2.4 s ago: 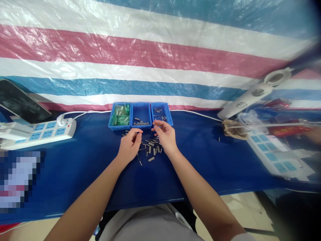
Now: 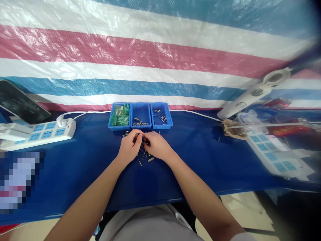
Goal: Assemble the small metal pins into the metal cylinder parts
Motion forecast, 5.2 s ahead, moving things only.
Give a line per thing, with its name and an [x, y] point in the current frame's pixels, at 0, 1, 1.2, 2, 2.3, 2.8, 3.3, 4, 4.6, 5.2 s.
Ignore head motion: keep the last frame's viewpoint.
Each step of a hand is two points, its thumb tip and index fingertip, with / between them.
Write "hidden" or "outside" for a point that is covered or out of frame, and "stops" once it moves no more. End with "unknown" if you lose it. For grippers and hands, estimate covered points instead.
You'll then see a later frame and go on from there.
right hand: [147, 142]/[143, 142] [146, 142]/[144, 143] [147, 142]/[145, 144] [149, 132]/[142, 132] [147, 134]/[141, 130] [145, 133]/[145, 129] stops

